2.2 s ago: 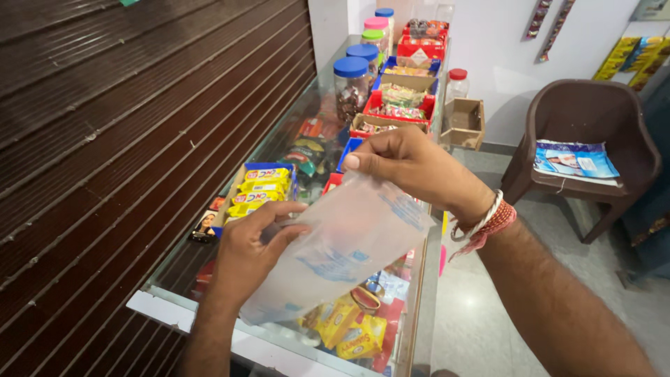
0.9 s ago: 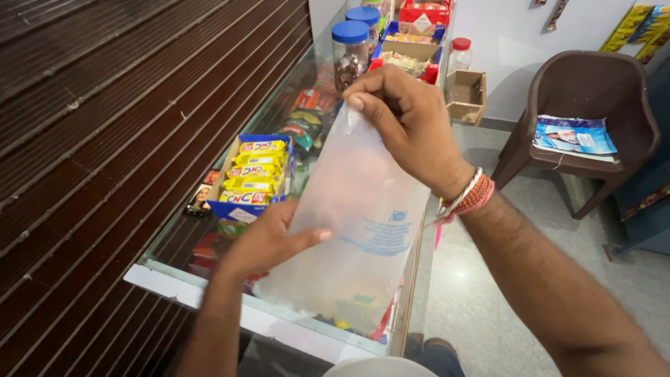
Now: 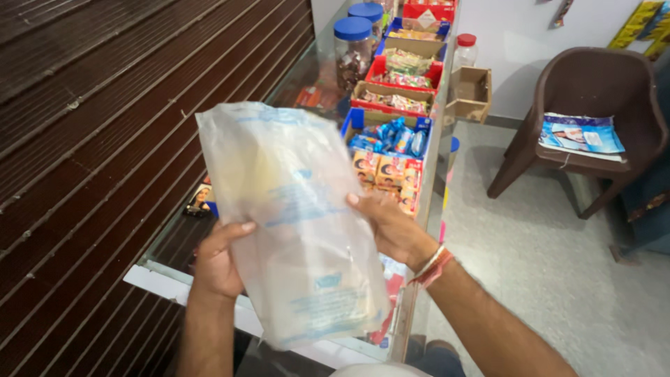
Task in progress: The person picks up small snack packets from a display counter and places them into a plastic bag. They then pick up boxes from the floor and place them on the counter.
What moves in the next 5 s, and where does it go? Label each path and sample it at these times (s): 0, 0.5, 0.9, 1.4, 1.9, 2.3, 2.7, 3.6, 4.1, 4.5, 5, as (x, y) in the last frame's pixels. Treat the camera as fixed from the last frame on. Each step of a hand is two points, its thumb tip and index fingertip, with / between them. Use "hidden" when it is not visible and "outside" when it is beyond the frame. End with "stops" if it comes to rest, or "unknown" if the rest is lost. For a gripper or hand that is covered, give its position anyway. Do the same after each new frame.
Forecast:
translucent plastic bag with blue print: (296, 222) (299, 219) (309, 219) (310, 202) (316, 210) (328, 204) (306, 193) (308, 202) (309, 209) (301, 205) (307, 210)
left hand: (249, 225)/(265, 197) (248, 219)/(245, 191) (249, 242)/(242, 184) (249, 226)/(242, 191) (237, 189)/(223, 178) (261, 208)/(262, 205) (249, 197)/(253, 188) (258, 215)/(271, 206) (246, 214)/(254, 209) (241, 217)/(246, 200) (245, 228)/(242, 207)
right hand: (349, 194)/(333, 191) (354, 214)/(352, 170) (372, 208)/(362, 168) (373, 199)/(368, 165) (395, 164)/(385, 161) (401, 169)/(394, 171) (379, 192)/(368, 193) (382, 188)/(373, 176) (376, 205)/(377, 214) (381, 208)/(377, 205) (381, 226)/(378, 202)

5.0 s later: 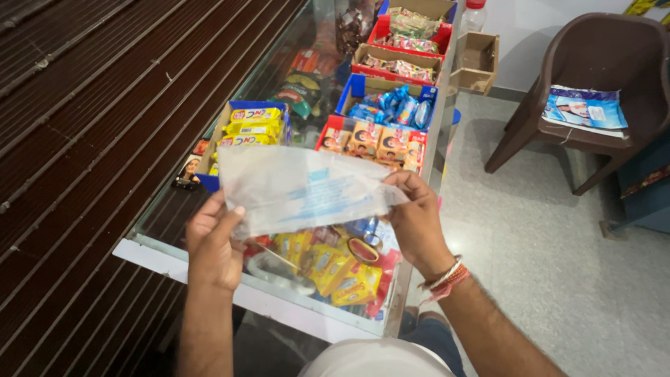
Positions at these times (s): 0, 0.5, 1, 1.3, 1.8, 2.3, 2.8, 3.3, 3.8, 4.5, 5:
translucent plastic bag with blue print: (306, 188) (310, 193) (294, 199) (286, 198) (336, 209) (389, 181) (574, 189) outside outside outside outside
left hand: (241, 208)/(237, 185) (239, 205)/(239, 204) (236, 212)/(225, 199) (241, 219)/(228, 191) (310, 257)/(312, 246) (342, 236)/(343, 220) (527, 239)/(520, 229) (656, 211)/(645, 203) outside outside outside
right hand: (383, 204)/(381, 180) (383, 217)/(370, 190) (354, 239)/(373, 174) (335, 230)/(323, 187) (364, 202)/(357, 183) (408, 219)/(409, 193) (594, 229)/(594, 215) outside outside outside outside

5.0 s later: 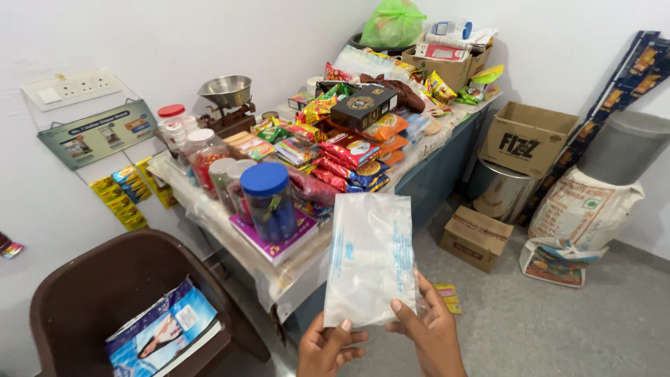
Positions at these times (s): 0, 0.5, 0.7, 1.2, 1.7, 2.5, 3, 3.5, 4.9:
translucent plastic bag with blue print: (371, 260) (412, 169) (420, 136) (428, 53) (402, 30) (377, 51) (380, 38) hidden hidden
left hand: (346, 317)/(346, 310) (385, 196)/(387, 194) (400, 153)/(385, 140) (426, 56)/(415, 42) (393, 12)/(391, 13) (357, 53)/(343, 58) (393, 43)/(389, 33) (452, 67)/(458, 60) (477, 207)/(469, 200)
right hand: (396, 297)/(411, 274) (429, 193)/(440, 184) (436, 149)/(448, 148) (458, 58)/(447, 61) (426, 13)/(417, 17) (397, 44)/(394, 50) (413, 52)/(410, 54) (456, 65)/(452, 65) (488, 201)/(488, 201)

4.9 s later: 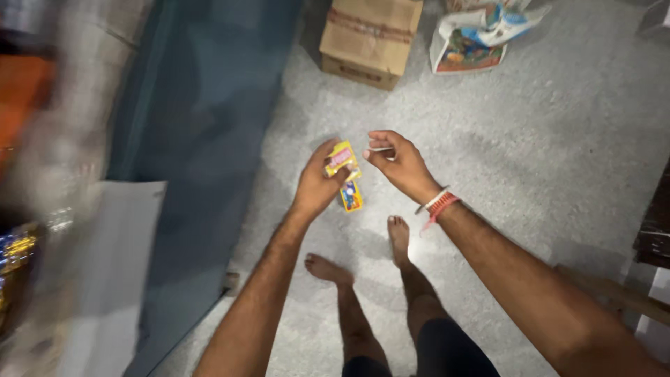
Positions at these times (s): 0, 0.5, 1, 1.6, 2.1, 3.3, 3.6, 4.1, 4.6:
yellow Oswal soap pack: (341, 160) (341, 160) (359, 129) (363, 125) (364, 129) (346, 199) (356, 222) (355, 199) (297, 128)
long yellow and blue box: (351, 195) (351, 195) (351, 195) (363, 177) (368, 195) (357, 245) (371, 254) (383, 245) (385, 127)
long yellow and blue box: hidden hidden (374, 166) (379, 158) (387, 167) (412, 300) (464, 340) outside (455, 208)
left hand: (349, 170)/(335, 142) (339, 187)/(324, 181) (357, 145)/(352, 148) (360, 132)/(360, 137) (364, 144)/(359, 143) (336, 258)/(319, 203) (331, 279)/(343, 228) (330, 286)/(350, 227) (269, 186)/(290, 136)
right hand: (367, 155)/(371, 137) (368, 171)/(377, 167) (369, 143)/(375, 143) (371, 132)/(370, 135) (378, 141)/(373, 143) (390, 233)/(365, 211) (438, 322)/(402, 217) (418, 319)/(457, 204) (401, 197)/(430, 105)

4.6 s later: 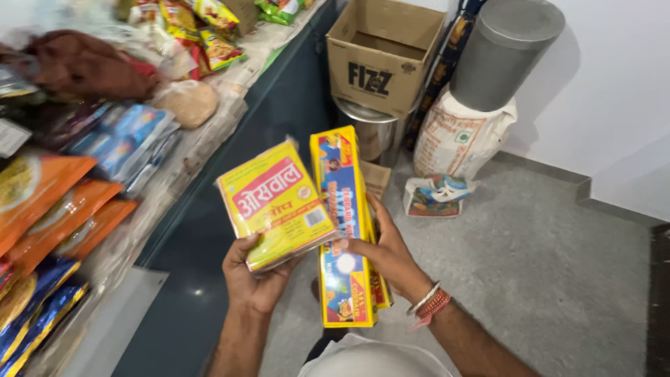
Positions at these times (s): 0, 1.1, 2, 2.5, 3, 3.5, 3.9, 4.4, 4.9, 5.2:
yellow Oswal soap pack: (277, 205) (331, 254) (335, 231) (338, 232) (336, 237) (336, 246) (334, 249) (335, 257) (340, 245) (330, 251)
long yellow and blue box: (341, 225) (351, 208) (347, 183) (372, 193) (360, 190) (363, 185) (360, 186) (357, 191) stops
long yellow and blue box: (377, 251) (365, 203) (347, 180) (345, 178) (345, 178) (345, 178) (339, 182) stops
left hand: (254, 239)/(272, 212) (336, 263)/(328, 260) (339, 243)/(331, 235) (338, 244)/(333, 236) (337, 248)/(332, 241) (337, 257)/(331, 251) (337, 260)/(329, 251) (337, 267)/(327, 259) (338, 266)/(330, 249) (325, 272)/(318, 255)
right hand: (344, 249)/(363, 197) (356, 204)/(354, 200) (335, 188)/(361, 179) (357, 196)/(381, 190) (351, 198)/(372, 184) (343, 210)/(349, 185) (332, 216)/(322, 211) (338, 230)/(337, 217) (346, 231)/(341, 243) (338, 241)/(334, 240)

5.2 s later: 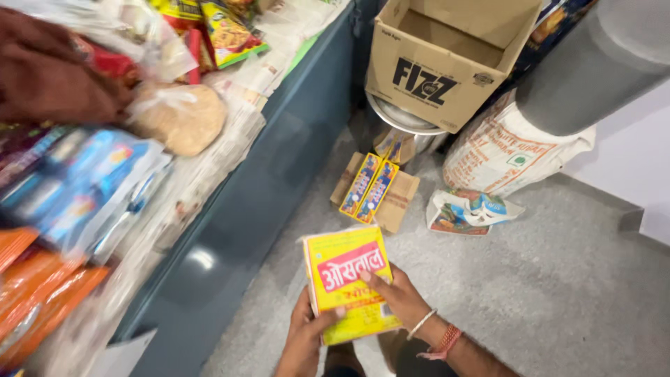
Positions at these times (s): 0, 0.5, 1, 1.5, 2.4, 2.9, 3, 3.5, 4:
yellow Oswal soap pack: (351, 283) (324, 357) outside hidden hidden hidden hidden hidden hidden
left hand: (341, 313)/(333, 283) outside/(289, 347) outside unknown
right hand: (363, 274)/(356, 267) (351, 371)/(338, 316) outside unknown

